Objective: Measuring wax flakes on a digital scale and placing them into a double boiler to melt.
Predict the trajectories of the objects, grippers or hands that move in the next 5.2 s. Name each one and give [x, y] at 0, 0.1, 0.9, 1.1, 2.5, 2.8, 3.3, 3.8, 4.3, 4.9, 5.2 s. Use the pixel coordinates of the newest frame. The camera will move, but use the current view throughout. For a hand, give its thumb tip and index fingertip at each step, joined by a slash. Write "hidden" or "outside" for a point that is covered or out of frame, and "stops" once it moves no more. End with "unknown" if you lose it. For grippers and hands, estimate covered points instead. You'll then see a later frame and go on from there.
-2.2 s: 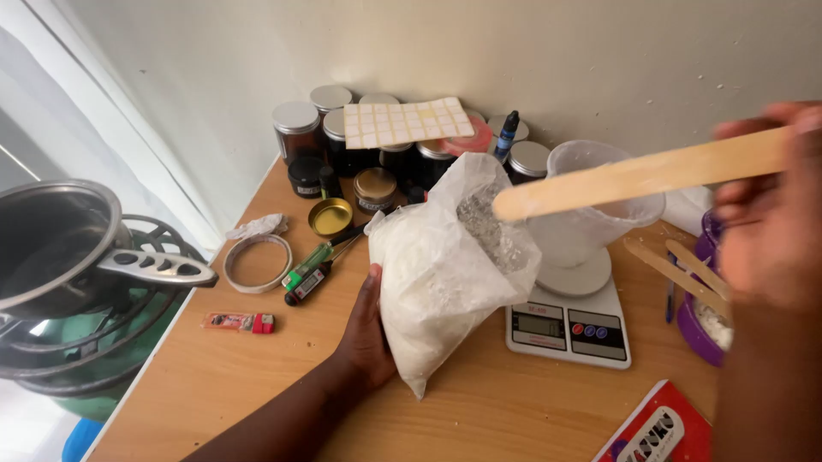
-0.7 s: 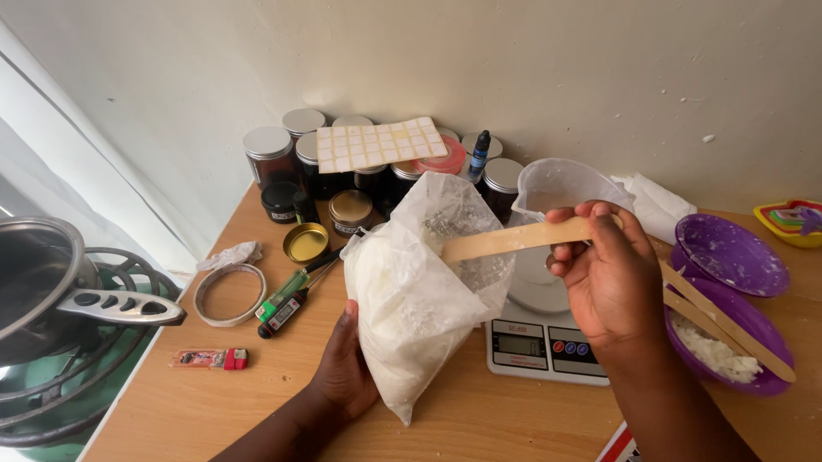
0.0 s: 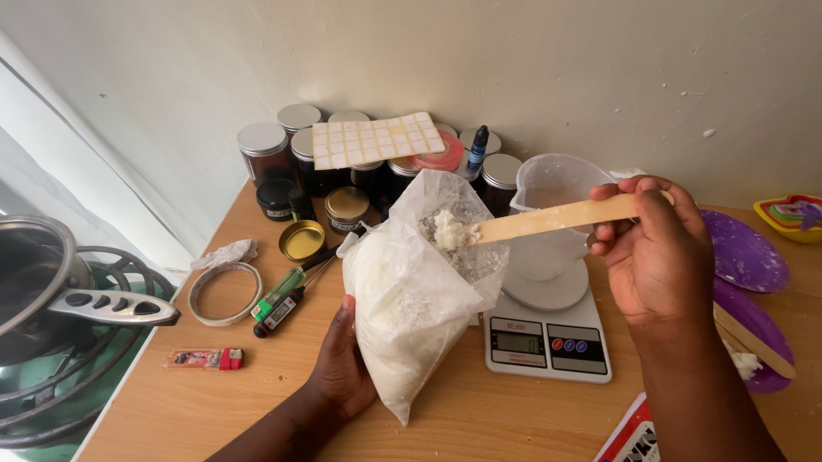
wide wooden spatula stick: [559, 217] [554, 221] [561, 220] [567, 216] [692, 175] [631, 200] [690, 172] [580, 227] [531, 241] [545, 227] [572, 214]
left hand: [345, 299]/[398, 272] [346, 300]/[396, 275] [347, 294]/[402, 269] [349, 292]/[402, 268] [356, 297]/[409, 269] [359, 297]/[406, 268] [360, 300]/[410, 263] [361, 298]/[415, 275] [362, 300]/[416, 279] [358, 298]/[409, 275] [358, 299]/[412, 271]
right hand: [637, 191]/[633, 191] [633, 190]/[626, 192] [642, 187]/[634, 189] [647, 186]/[638, 186] [796, 164]/[789, 158] [676, 163]/[664, 173] [797, 166]/[787, 148] [662, 181]/[640, 189] [590, 210]/[574, 213] [617, 201]/[610, 200] [661, 183]/[650, 181]

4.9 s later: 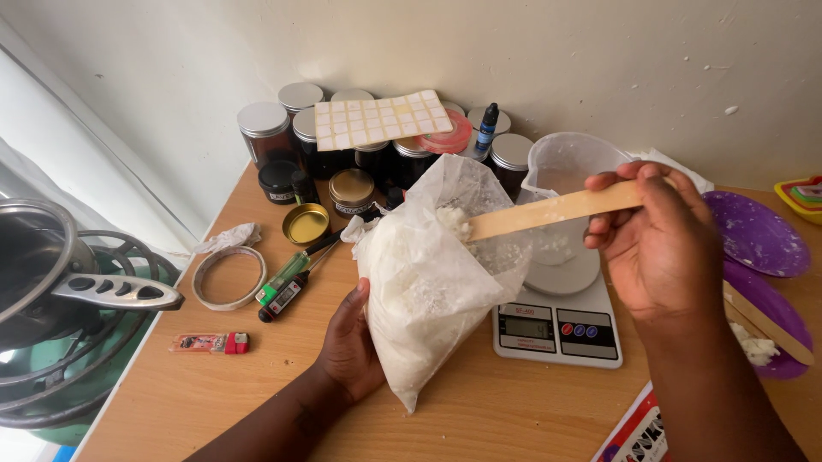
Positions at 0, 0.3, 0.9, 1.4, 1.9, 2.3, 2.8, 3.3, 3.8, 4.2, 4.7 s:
wide wooden spatula stick: [560, 208] [589, 193] [675, 162] [668, 166] [681, 175] [553, 228] [549, 218] [606, 193] [714, 154] [700, 162] [611, 207]
right hand: [639, 179]/[631, 178] [687, 159]/[676, 157] [787, 137]/[771, 137] [710, 143]/[691, 148] outside/[806, 144] [615, 185]/[592, 202] [627, 187]/[619, 188] [710, 163]/[701, 160] outside/[747, 128] [786, 123]/[754, 134] [719, 153]/[692, 166]

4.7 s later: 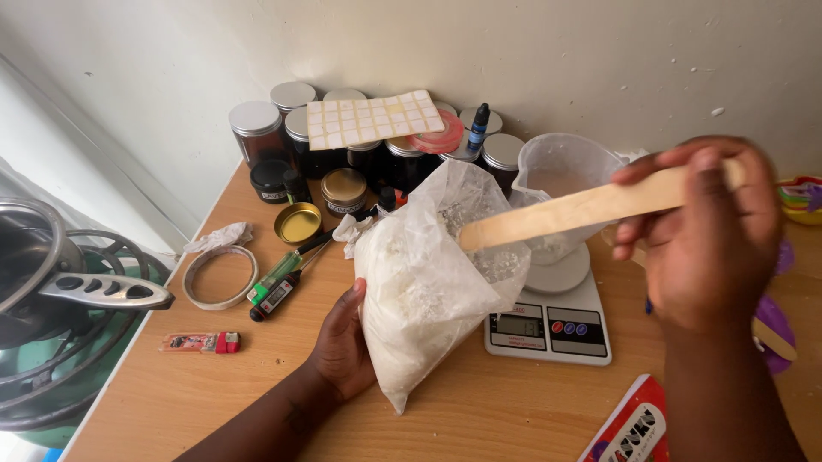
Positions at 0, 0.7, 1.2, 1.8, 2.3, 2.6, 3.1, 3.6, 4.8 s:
wide wooden spatula stick: [598, 204] [519, 232] [562, 200] [689, 154] [669, 169] [662, 178] [535, 236] [538, 223] [686, 162]
right hand: [702, 151]/[677, 164] [586, 189]/[566, 203] [651, 163]/[634, 171] [801, 136]/[789, 137] [732, 131]/[704, 148] [815, 146]/[776, 149] [600, 194]/[574, 210] [616, 184]/[600, 195] [752, 129]/[726, 139]

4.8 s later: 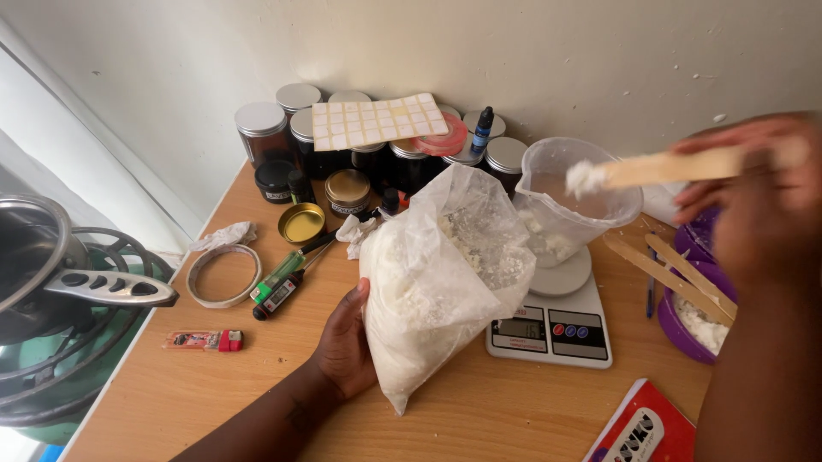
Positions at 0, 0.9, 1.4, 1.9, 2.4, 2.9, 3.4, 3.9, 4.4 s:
wide wooden spatula stick: [687, 166] [546, 231] [521, 235] [557, 215] [672, 170] [669, 175] [708, 165] [551, 232] [525, 240]
left hand: [365, 284]/[416, 265] [365, 285]/[414, 273] [363, 288]/[410, 270] [359, 286]/[415, 256] [361, 282]/[412, 262] [361, 283]/[417, 255] [362, 283]/[415, 255] [364, 284]/[415, 249] [365, 289]/[412, 271]
right hand: [753, 133]/[727, 143] [601, 187]/[576, 206] [594, 194]/[581, 206] [647, 171]/[630, 186] [790, 147]/[769, 155] [736, 131]/[706, 153] [815, 156]/[777, 151] [610, 190]/[580, 208] [594, 188]/[562, 210]

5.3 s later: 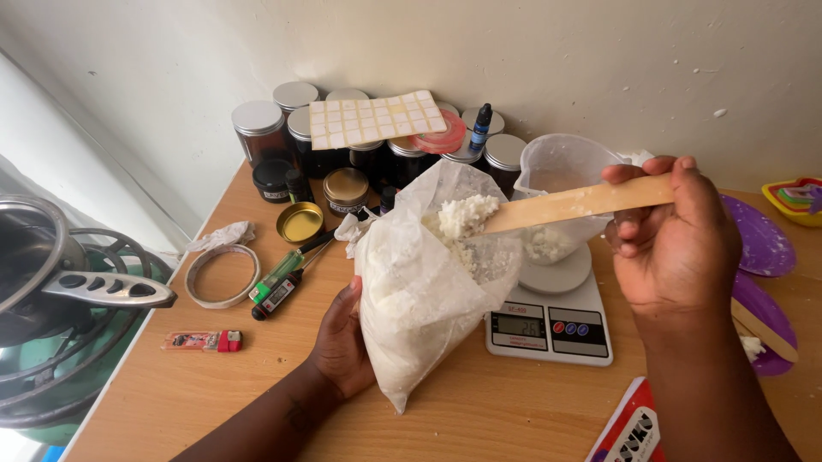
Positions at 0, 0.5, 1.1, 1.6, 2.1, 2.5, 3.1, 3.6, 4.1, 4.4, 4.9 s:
wide wooden spatula stick: [574, 203] [686, 151] [626, 181] [597, 208] [520, 243] [536, 222] [667, 165] [648, 175] [613, 218] [527, 241] [543, 226]
right hand: [679, 162]/[654, 173] [800, 146]/[791, 145] [666, 146]/[633, 168] [710, 162]/[672, 174] [591, 203]/[568, 221] [628, 179]/[606, 194] [790, 147]/[764, 157] [699, 142]/[660, 158] [723, 173]/[673, 197] [582, 194]/[545, 226] [621, 182]/[595, 200]

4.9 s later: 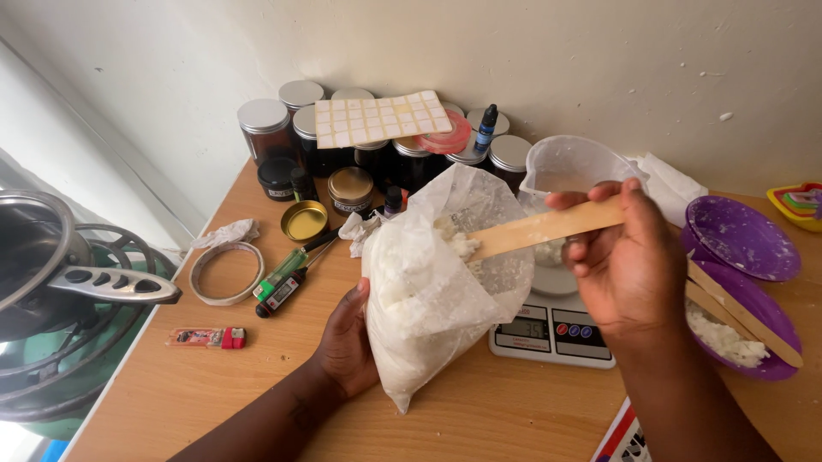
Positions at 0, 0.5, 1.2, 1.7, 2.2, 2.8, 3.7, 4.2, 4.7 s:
wide wooden spatula stick: [548, 226] [598, 200] [643, 183] [666, 197] [532, 238] [553, 223] [725, 155] [687, 178] [544, 242]
right hand: [627, 182]/[600, 200] [696, 162]/[672, 173] [679, 156]/[646, 169] [815, 182]/[767, 177] [593, 190]/[547, 222] [641, 179]/[613, 194] [804, 182]/[760, 146] outside/[783, 163] [615, 207]/[563, 227]

